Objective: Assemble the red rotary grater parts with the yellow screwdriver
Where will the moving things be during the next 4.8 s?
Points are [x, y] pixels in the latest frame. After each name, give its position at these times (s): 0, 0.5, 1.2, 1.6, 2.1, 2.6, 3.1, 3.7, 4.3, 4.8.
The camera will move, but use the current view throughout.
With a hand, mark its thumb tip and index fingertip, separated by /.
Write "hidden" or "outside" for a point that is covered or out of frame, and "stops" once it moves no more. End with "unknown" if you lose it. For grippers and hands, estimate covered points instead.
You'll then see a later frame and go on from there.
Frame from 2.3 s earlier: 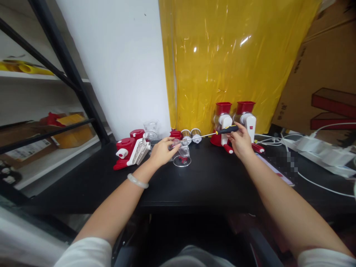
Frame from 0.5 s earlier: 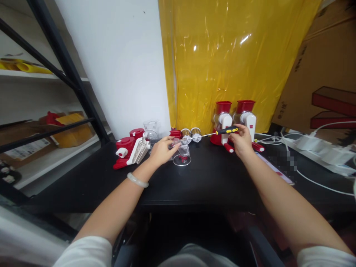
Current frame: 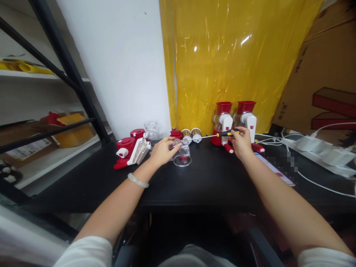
right hand: [230, 129]/[238, 128] [231, 131]/[238, 129] [230, 133]/[236, 125] [230, 129]/[237, 127] [230, 131]/[236, 125] [231, 131]/[237, 126] [231, 128]/[235, 129] [232, 132]/[235, 130] [236, 127]/[235, 129] [247, 124]/[234, 133]

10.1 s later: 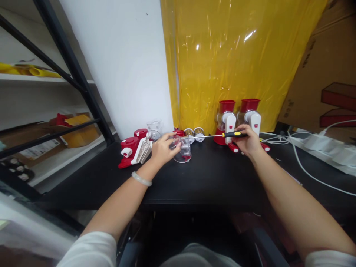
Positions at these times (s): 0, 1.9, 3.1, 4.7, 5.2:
left hand: [179, 143]/[178, 141] [179, 139]/[176, 140] [176, 139]/[176, 136] [181, 140]/[191, 136] [184, 152]/[181, 138]
right hand: [239, 130]/[240, 129] [236, 130]/[237, 135] [234, 136]/[235, 137] [233, 136]/[237, 137] [237, 129]/[237, 134]

